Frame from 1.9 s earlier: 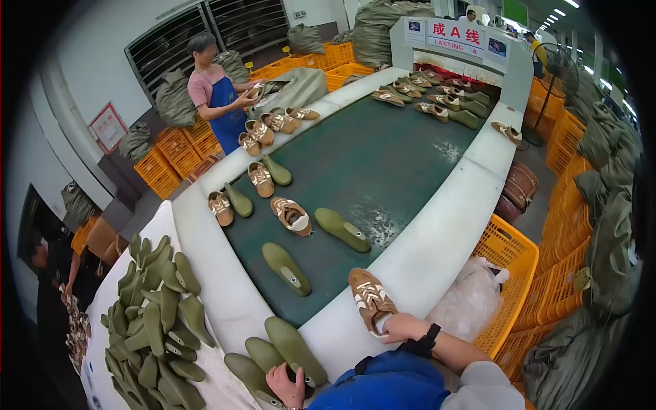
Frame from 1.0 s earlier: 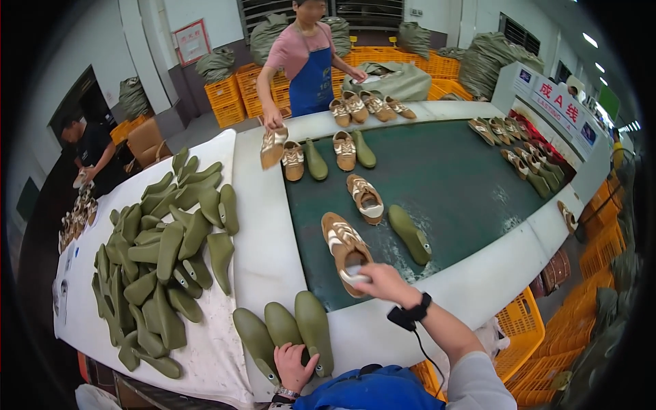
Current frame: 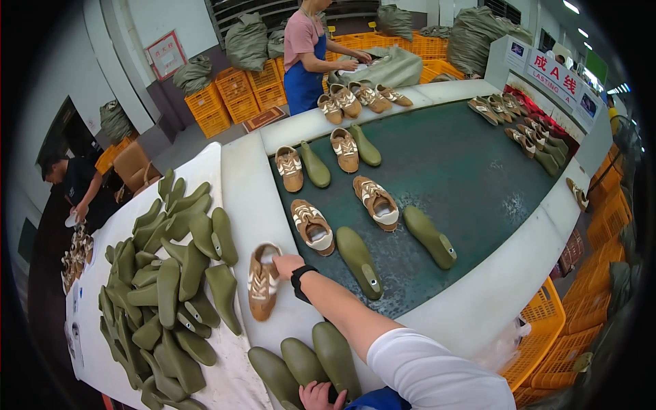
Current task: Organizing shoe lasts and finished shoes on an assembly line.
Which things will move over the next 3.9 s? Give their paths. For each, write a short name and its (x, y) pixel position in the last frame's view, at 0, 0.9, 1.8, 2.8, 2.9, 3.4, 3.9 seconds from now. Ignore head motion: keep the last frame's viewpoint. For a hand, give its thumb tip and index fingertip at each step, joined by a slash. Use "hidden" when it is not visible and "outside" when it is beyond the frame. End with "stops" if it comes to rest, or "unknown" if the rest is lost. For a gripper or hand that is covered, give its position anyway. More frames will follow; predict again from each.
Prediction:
brown sneaker with white stripes: (263, 281) (387, 340) (431, 368) (471, 330) (469, 339) stops
brown sneaker with white stripes: hidden hidden hidden (269, 277) (269, 277) (266, 257) (294, 251)
olive green shoe last: (336, 359) (336, 359) (336, 359) (379, 345) (383, 351) (380, 344) (381, 345)
left hand: (341, 392)/(328, 384) (385, 385)/(360, 349) (347, 363)/(334, 330) (387, 375)/(374, 353) (384, 373)/(377, 352) (285, 286)/(265, 263) (275, 283)/(264, 255)
right hand: (279, 272)/(274, 258) (388, 376)/(379, 388) (452, 372)/(437, 356) (439, 359)/(441, 339) (411, 374)/(409, 352) (393, 371)/(388, 352) (392, 376)/(387, 357)

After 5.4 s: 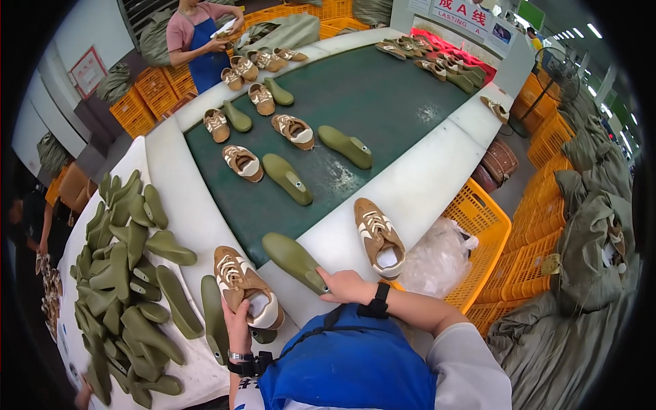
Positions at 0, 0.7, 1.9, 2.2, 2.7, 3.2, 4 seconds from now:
brown sneaker with white stripes: (379, 237) (379, 237) (374, 231) (387, 233) (328, 263) (325, 261) (323, 253)
brown sneaker with white stripes: (246, 287) (175, 177) stops
olive green shoe last: (295, 262) (295, 263) (243, 215) stops
olive green shoe last: (263, 332) (263, 332) (248, 303) (259, 300) (288, 298) (288, 298) (294, 278)
olive green shoe last: (214, 318) (214, 318) (214, 318) (214, 318) (214, 318) (214, 318) (257, 275)
left hand: (245, 303)/(228, 287) (199, 249)/(193, 241) (255, 322)/(238, 309) (263, 319)/(249, 305) (254, 260)/(254, 243) (225, 291)/(217, 284) (303, 301)/(280, 280)
right hand: (323, 299)/(319, 269) (330, 299)/(323, 265) (378, 267)/(376, 257) (391, 267)/(390, 265) (385, 241)/(359, 252) (371, 267)/(367, 266) (340, 296)/(345, 286)

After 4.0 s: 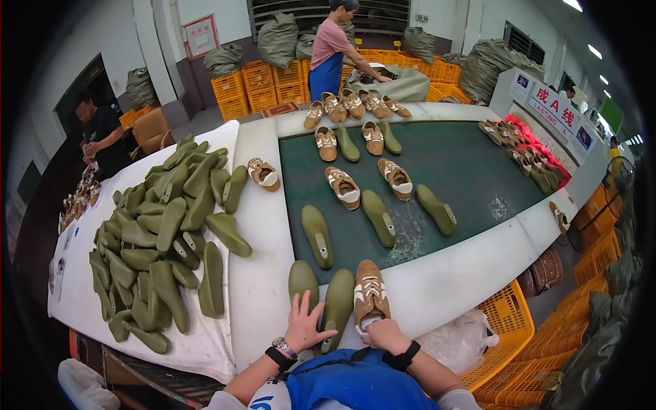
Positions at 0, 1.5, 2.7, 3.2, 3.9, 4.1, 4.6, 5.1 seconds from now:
brown sneaker with white stripes: (370, 298) (363, 312) (362, 299) (362, 299) (364, 294) (360, 262) (296, 207) (295, 202)
brown sneaker with white stripes: hidden hidden (245, 215) (249, 212) (249, 210) (222, 282) (239, 348) (237, 334)
olive green shoe last: (303, 292) (301, 293) (291, 299) stops
left hand: (333, 331)/(321, 306) (326, 329)/(325, 314) (263, 239)/(239, 228) (249, 235)/(247, 233) (224, 217)/(221, 211) (184, 264)/(184, 263) (207, 318)/(206, 319) (213, 295)/(211, 294)
right hand: (364, 341)/(373, 334) (324, 248)/(318, 236) (365, 344)/(365, 338) (361, 344)/(363, 339) (361, 338)/(364, 331) (363, 306)/(369, 299) (300, 226)/(302, 220) (313, 283)/(311, 277)

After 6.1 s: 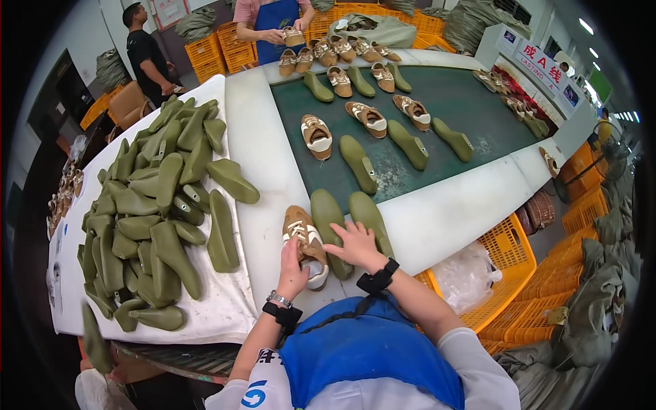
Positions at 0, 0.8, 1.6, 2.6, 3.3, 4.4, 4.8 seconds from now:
brown sneaker with white stripes: (305, 246) (296, 239) (291, 255) (333, 252) (346, 255) (334, 268) (332, 268)
olive green shoe last: (330, 230) (330, 221) (330, 222) (370, 215) (384, 218) (370, 172) (334, 162)
left hand: (304, 263)/(296, 239) (281, 252)/(280, 246) (289, 267)/(289, 252) (326, 270)/(325, 244) (340, 268)/(333, 240) (338, 288)/(323, 263) (340, 291)/(322, 268)
right hand: (331, 254)/(334, 226) (312, 242)/(305, 225) (338, 256)/(333, 230) (367, 255)/(359, 231) (389, 258)/(381, 233) (378, 176)/(371, 168) (335, 193)/(330, 185)

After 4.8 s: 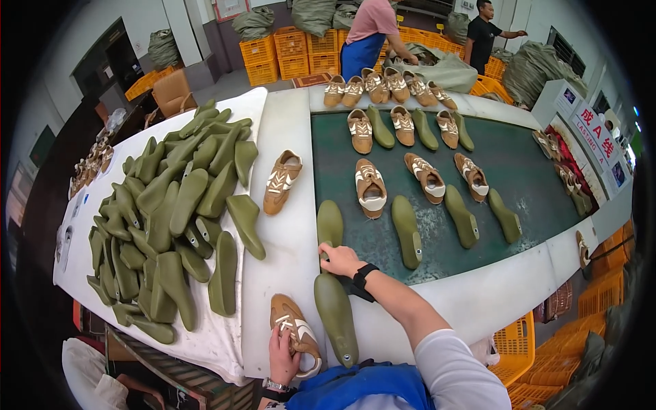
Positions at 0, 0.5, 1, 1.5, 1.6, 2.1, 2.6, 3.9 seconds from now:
brown sneaker with white stripes: (295, 334) (293, 324) (292, 322) (282, 323) (319, 323) (397, 335) (429, 321) (429, 321)
brown sneaker with white stripes: (282, 181) (282, 177) (281, 188) (376, 229) (405, 259) (432, 326) (426, 325) (489, 352)
brown sneaker with white stripes: hidden hidden hidden hidden hidden (277, 200) (277, 200) (387, 313)
left hand: (299, 353)/(287, 331) (302, 354)/(290, 334) (301, 354)/(288, 335) (275, 330)/(262, 308) (297, 321)/(289, 297) (368, 328)/(376, 305) (288, 239)/(292, 220) (323, 278)/(321, 280)
right hand: (324, 261)/(323, 251) (300, 194)/(296, 179) (299, 191)/(300, 182) (390, 225)/(371, 232) (415, 251)/(391, 253) (417, 335)/(424, 334) (418, 348)/(421, 341) (453, 327)/(434, 315)

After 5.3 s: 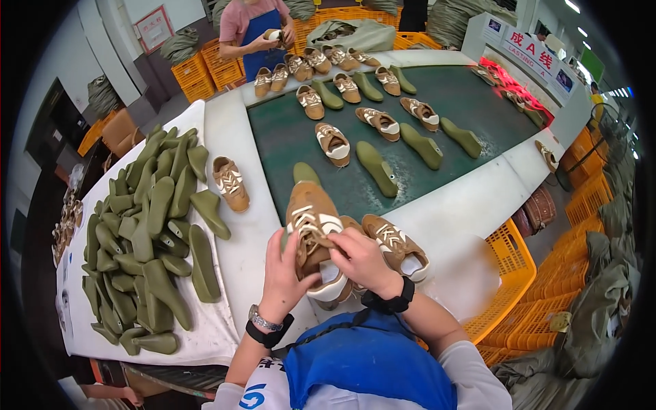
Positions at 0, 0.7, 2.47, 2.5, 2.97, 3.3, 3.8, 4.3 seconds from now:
brown sneaker with white stripes: (396, 246) (383, 237) hidden hidden hidden (353, 260) stops
brown sneaker with white stripes: (316, 238) (273, 250) (276, 157) stops
brown sneaker with white stripes: (231, 183) (231, 183) (229, 184) (228, 183) (274, 231) (339, 215) (419, 222) (419, 222)
olive green shoe last: (210, 213) (210, 213) (210, 213) (210, 213) (210, 213) (210, 213) (206, 212) (221, 236)
left hand: (303, 262)/(299, 236) (251, 255)/(253, 241) (248, 207)/(224, 192) (245, 208)/(222, 193) (231, 256)/(245, 241) (246, 262)/(246, 254) (226, 230)/(204, 229) (209, 253)/(216, 251)
right hand: (332, 252)/(330, 240) (391, 253)/(391, 240) (296, 185)/(290, 172) (293, 190)/(286, 178) (315, 225)/(310, 187) (382, 224)/(393, 189) (440, 267)/(448, 244) (307, 221)/(294, 202)

